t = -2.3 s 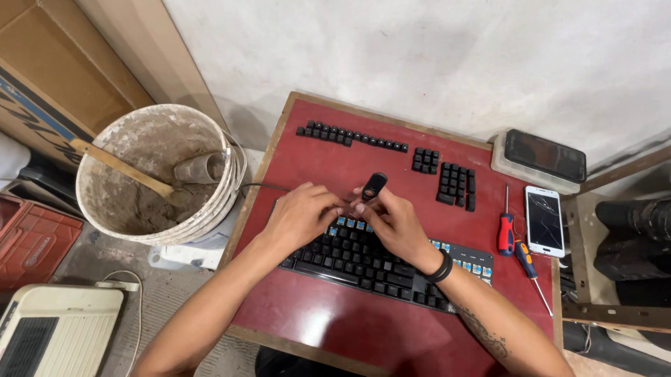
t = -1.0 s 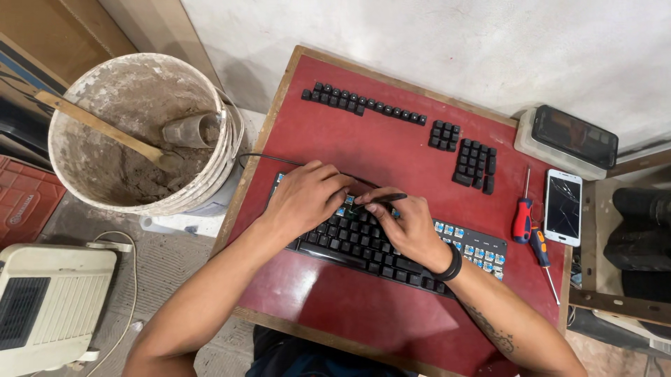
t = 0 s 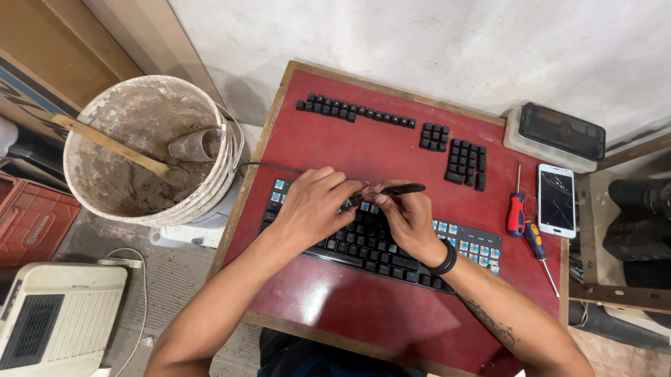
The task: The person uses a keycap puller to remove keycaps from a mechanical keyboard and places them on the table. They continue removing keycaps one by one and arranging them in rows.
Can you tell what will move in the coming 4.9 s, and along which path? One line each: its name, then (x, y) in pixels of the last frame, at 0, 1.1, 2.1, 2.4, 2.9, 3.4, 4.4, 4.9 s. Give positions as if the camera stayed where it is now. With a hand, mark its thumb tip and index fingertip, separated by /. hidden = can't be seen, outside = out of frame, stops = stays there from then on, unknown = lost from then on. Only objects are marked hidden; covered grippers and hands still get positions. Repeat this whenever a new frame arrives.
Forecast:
black-handled wire keycap puller: (390, 191) (400, 181) (399, 182) (399, 181) (400, 181) (398, 182) (401, 178) (405, 178)
black keycap: (355, 199) (366, 190) (365, 191) (365, 189) (366, 188) (367, 190) (373, 188) (376, 183)
left hand: (351, 205)/(359, 187) (345, 214)/(349, 220) (342, 219)/(343, 215) (341, 217)/(341, 212) (346, 213)/(343, 216) (342, 211)/(340, 196) (370, 195)/(366, 182) (372, 187)/(365, 180)
right hand: (378, 192)/(374, 188) (385, 186)/(381, 183) (386, 185)/(381, 182) (386, 185)/(382, 182) (387, 184)/(383, 182) (384, 185)/(381, 181) (388, 180)/(387, 175) (389, 178)/(389, 174)

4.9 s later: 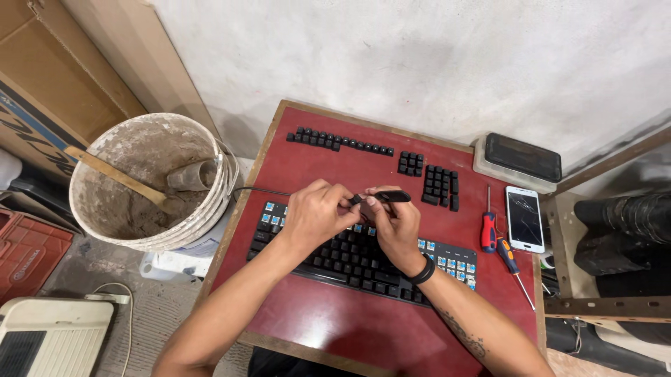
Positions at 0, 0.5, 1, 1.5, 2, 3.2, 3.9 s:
black-handled wire keycap puller: (384, 197) (397, 187) (394, 190) (393, 189) (393, 190) (360, 215) (352, 233)
black keycap: (355, 199) (352, 196) (338, 165) (342, 164) (347, 155) (344, 148) (344, 148)
left hand: (355, 206)/(348, 199) (353, 202)/(347, 195) (338, 171)/(333, 167) (337, 169)/(338, 162) (344, 157)/(343, 154) (337, 227)/(338, 224) (336, 228)/(335, 226)
right hand: (369, 197)/(369, 194) (386, 187)/(386, 183) (383, 191)/(382, 187) (379, 192)/(377, 188) (379, 193)/(377, 189) (348, 223)/(348, 222) (347, 232)/(339, 231)

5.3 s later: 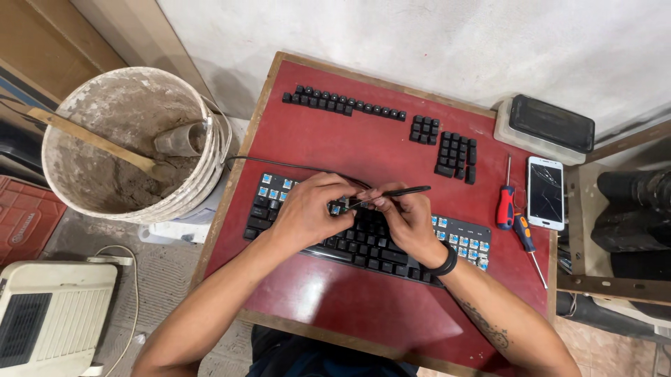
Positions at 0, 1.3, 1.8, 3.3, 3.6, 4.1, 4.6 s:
black-handled wire keycap puller: (389, 194) (411, 170) (410, 171) (409, 170) (408, 172) (397, 184) (400, 182)
black keycap: (349, 205) (373, 187) (371, 188) (368, 189) (368, 190) (368, 192) (375, 194)
left hand: (356, 212)/(358, 195) (342, 213)/(343, 211) (346, 213)/(344, 207) (341, 210)/(345, 214) (346, 209)/(346, 206) (358, 199)/(353, 192) (364, 197)/(364, 191)
right hand: (374, 195)/(368, 195) (396, 178)/(389, 175) (393, 178)/(386, 174) (393, 180)/(386, 176) (392, 181)/(386, 178) (379, 187)/(377, 182) (385, 184)/(383, 180)

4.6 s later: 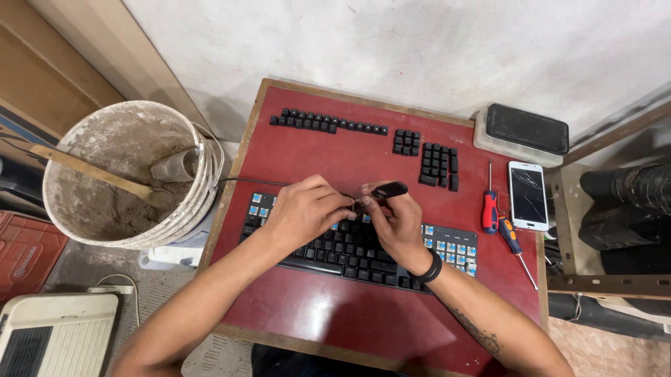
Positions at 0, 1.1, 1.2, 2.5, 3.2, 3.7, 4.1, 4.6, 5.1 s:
black-handled wire keycap puller: (382, 193) (386, 186) (386, 185) (352, 224) (378, 203) (396, 197) (400, 187) (398, 188) (386, 197)
black keycap: (356, 205) (343, 135) stops
black keycap: hidden hidden hidden hidden (348, 217) (358, 212) (364, 203) (362, 204) (358, 207)
left hand: (349, 209)/(348, 204) (338, 138)/(336, 135) (337, 136)/(335, 131) (334, 224)/(334, 218) (346, 232)/(348, 205) (343, 209)/(359, 198) (340, 223)/(338, 222) (346, 225)/(339, 227) (341, 219)/(342, 201)
right hand: (368, 196)/(365, 192) (373, 194)/(369, 189) (374, 194)/(368, 188) (348, 224)/(343, 219) (363, 208)/(362, 202) (383, 200)/(381, 198) (386, 193)/(385, 191) (382, 195)/(380, 191) (375, 201)/(373, 196)

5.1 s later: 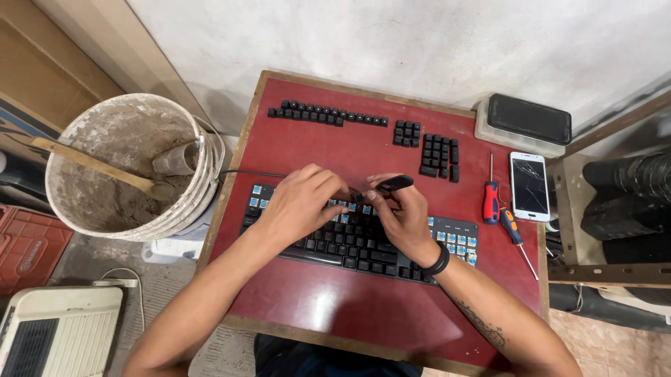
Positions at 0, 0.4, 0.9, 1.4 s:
black-handled wire keycap puller: (386, 186) (384, 190) (394, 185) (402, 177)
black keycap: (358, 197) (361, 198) (365, 193) (341, 156)
left hand: (341, 210)/(342, 191) (357, 207)/(354, 193) (361, 202)/(360, 190) (337, 162)/(338, 156)
right hand: (374, 190)/(373, 186) (371, 193)/(372, 187) (382, 186)/(384, 180) (390, 182)/(390, 175)

